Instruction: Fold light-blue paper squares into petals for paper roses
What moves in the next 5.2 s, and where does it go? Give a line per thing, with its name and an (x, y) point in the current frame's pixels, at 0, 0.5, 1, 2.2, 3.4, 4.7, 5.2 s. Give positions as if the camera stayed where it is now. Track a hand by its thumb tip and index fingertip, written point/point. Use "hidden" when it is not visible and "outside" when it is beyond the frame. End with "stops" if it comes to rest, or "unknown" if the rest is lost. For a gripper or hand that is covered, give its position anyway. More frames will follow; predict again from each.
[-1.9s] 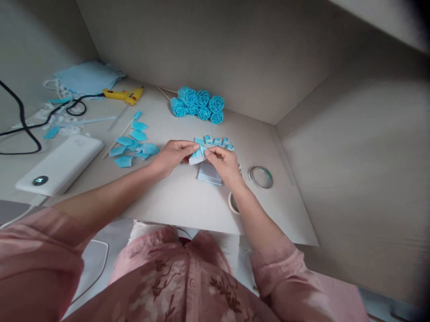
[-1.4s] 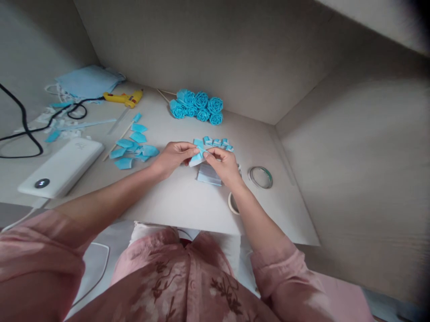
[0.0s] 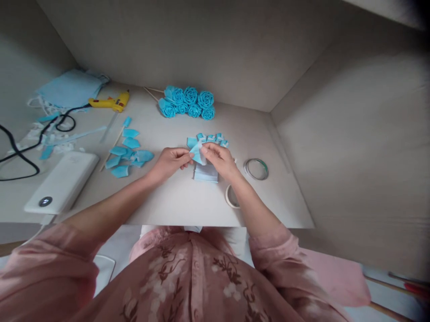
right hand: (201, 148)/(201, 154) (195, 154)/(202, 159) (199, 150)/(202, 157) (197, 156)/(197, 157) (198, 155)/(195, 145) (203, 156)/(192, 157) (205, 148)/(196, 148)

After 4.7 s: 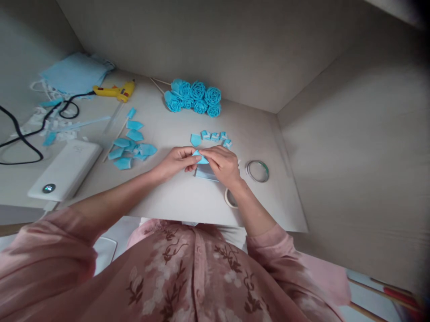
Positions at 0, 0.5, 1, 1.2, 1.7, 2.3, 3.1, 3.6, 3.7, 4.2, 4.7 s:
left hand: (204, 158)/(195, 165) (201, 155)/(194, 160) (200, 155)/(192, 163) (200, 156)/(193, 163) (199, 156)/(193, 163) (201, 158)/(193, 164) (202, 156)/(194, 163) (200, 155)/(194, 159) (200, 154)/(194, 159) (200, 156)/(193, 162) (199, 151)/(195, 159)
right hand: (206, 155)/(195, 155) (209, 147)/(199, 146) (203, 152)/(205, 156) (204, 152)/(206, 156) (202, 153)/(206, 155) (204, 151)/(200, 148) (205, 155)/(196, 154) (209, 146)/(201, 151) (209, 146)/(203, 155) (202, 153)/(204, 158) (202, 152)/(205, 158)

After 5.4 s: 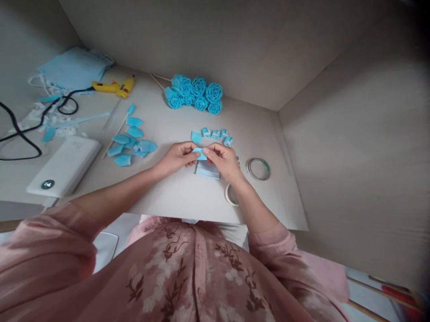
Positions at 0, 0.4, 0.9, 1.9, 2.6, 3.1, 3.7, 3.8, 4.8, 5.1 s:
small piece of white tape: hidden hidden hidden hidden hidden hidden hidden hidden (241, 162) (231, 162)
right hand: (203, 148)/(206, 156) (201, 151)/(203, 156) (201, 152)/(204, 157) (202, 151)/(205, 157) (222, 134)/(218, 139) (251, 154)/(247, 155) (242, 164)/(239, 162) (243, 163)/(240, 162) (248, 163)/(243, 163) (235, 161)/(231, 160)

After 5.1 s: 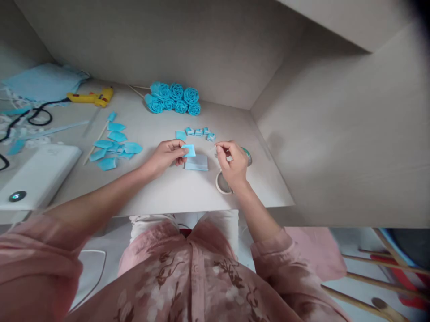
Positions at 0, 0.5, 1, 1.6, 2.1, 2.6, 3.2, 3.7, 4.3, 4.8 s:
light-blue paper square folded into a petal: (189, 150) (190, 154) (189, 152) (187, 150) (184, 147) (182, 145) (186, 150) (187, 141) (189, 143) (183, 139)
small piece of white tape: (216, 150) (198, 144) (193, 147) (190, 145) (188, 143) hidden hidden hidden hidden hidden
left hand: (192, 151)/(185, 154) (192, 153)/(186, 156) (191, 151)/(186, 155) (190, 148)/(185, 153) (188, 146)/(184, 150) (187, 144)/(183, 148) (191, 151)/(185, 154) (190, 147)/(182, 152) (191, 145)/(183, 148) (182, 139)/(179, 145)
right hand: (220, 148)/(215, 149) (200, 140)/(196, 141) (197, 147)/(194, 148) (195, 150)/(192, 152) (193, 150)/(190, 153) (192, 154)/(187, 151) (189, 150)/(186, 137) (193, 144)/(190, 131) (191, 147)/(188, 133) (232, 136)/(227, 131)

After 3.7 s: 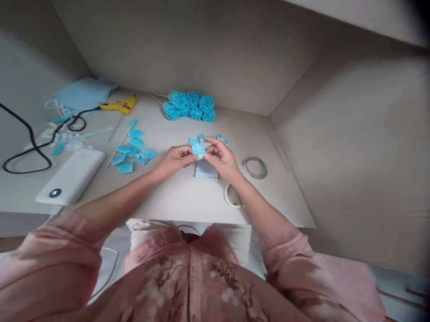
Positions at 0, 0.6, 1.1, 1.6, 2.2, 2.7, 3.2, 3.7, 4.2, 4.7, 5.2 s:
light-blue paper square folded into a petal: (198, 150) (200, 152) (195, 148) (195, 150) (196, 152) (233, 197) (229, 209) (223, 204) (211, 153) (205, 148) (206, 152)
small piece of white tape: hidden hidden (233, 161) (233, 161) (234, 161) (232, 161) (232, 162) (235, 162) (230, 145) (212, 145) (210, 148)
left hand: (200, 157)/(192, 161) (201, 155)/(194, 157) (193, 149)/(190, 154) (194, 151)/(191, 156) (195, 153)/(192, 157) (228, 191)/(226, 196) (228, 206)/(225, 211) (221, 203)/(219, 209) (214, 152)/(210, 159) (207, 147)/(203, 154) (210, 150)/(205, 157)
right hand: (204, 154)/(202, 141) (202, 157)/(200, 141) (245, 147)/(241, 141) (235, 160)/(234, 165) (236, 161)/(233, 165) (236, 161)/(233, 163) (235, 162)/(233, 163) (238, 162)/(234, 163) (236, 148)/(229, 148) (218, 149)/(214, 149) (217, 151)/(212, 152)

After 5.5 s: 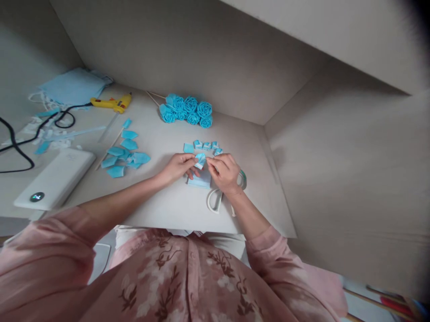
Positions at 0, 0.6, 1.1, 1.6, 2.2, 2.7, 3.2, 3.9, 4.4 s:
right hand: (210, 161)/(205, 161) (207, 162)/(203, 162) (206, 165)/(199, 160) (203, 162)/(205, 147) (205, 160)/(206, 145) (212, 156)/(208, 144) (206, 159)/(207, 143) (202, 164)/(202, 146) (202, 163)/(201, 147)

